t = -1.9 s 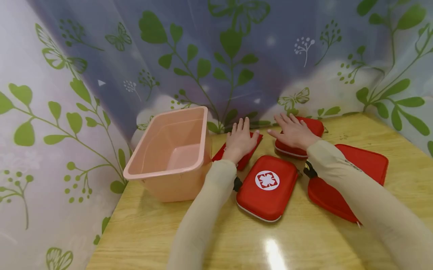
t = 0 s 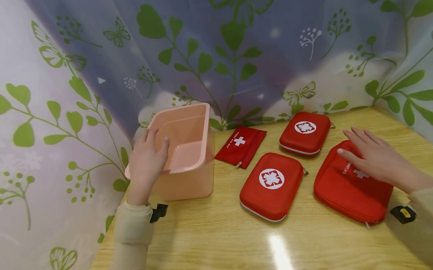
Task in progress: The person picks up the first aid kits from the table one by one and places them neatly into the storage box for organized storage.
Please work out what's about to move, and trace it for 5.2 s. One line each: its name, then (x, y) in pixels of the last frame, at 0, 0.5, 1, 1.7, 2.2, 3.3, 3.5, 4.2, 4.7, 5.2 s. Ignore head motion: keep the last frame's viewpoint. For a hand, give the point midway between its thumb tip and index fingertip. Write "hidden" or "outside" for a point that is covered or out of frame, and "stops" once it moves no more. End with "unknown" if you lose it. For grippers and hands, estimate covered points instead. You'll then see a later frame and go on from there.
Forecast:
large red soft first aid bag: (354, 182) (354, 182) (354, 182) (353, 178) (351, 176) (357, 174) stops
left hand: (167, 133) (143, 151) (136, 160) stops
right hand: (335, 141) (343, 146) (350, 157) (347, 170) (345, 169) (347, 169) (348, 169) (352, 167) (361, 166) (361, 158)

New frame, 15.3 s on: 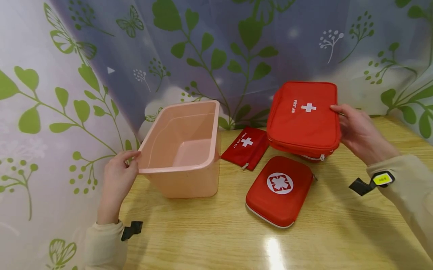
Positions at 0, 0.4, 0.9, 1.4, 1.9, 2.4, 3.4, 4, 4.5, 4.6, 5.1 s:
large red soft first aid bag: (304, 116) (300, 116) (295, 115) (289, 115) (278, 114) (269, 113) (253, 114) (243, 114) (234, 114) (233, 114) (227, 115)
right hand: (324, 107) (318, 106) (313, 106) (308, 106) (298, 103) (289, 103) (274, 103) (264, 104) (255, 104) (254, 104) (248, 105)

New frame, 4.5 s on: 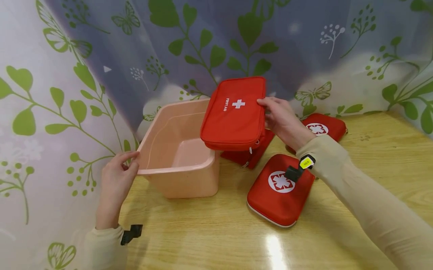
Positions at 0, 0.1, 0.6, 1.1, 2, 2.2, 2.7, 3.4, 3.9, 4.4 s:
large red soft first aid bag: (234, 113) (232, 113) (227, 113) (222, 115) (213, 113) (211, 113) (202, 116) (192, 126) (189, 134) (194, 151)
right hand: (256, 102) (254, 102) (248, 103) (244, 103) (233, 101) (229, 101) (218, 103) (203, 111) (198, 119) (198, 119)

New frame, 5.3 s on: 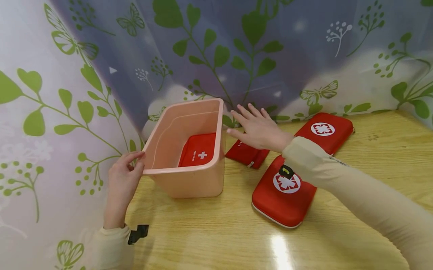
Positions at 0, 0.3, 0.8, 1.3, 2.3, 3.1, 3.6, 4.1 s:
right hand: (229, 122) (239, 121) (253, 120) unknown

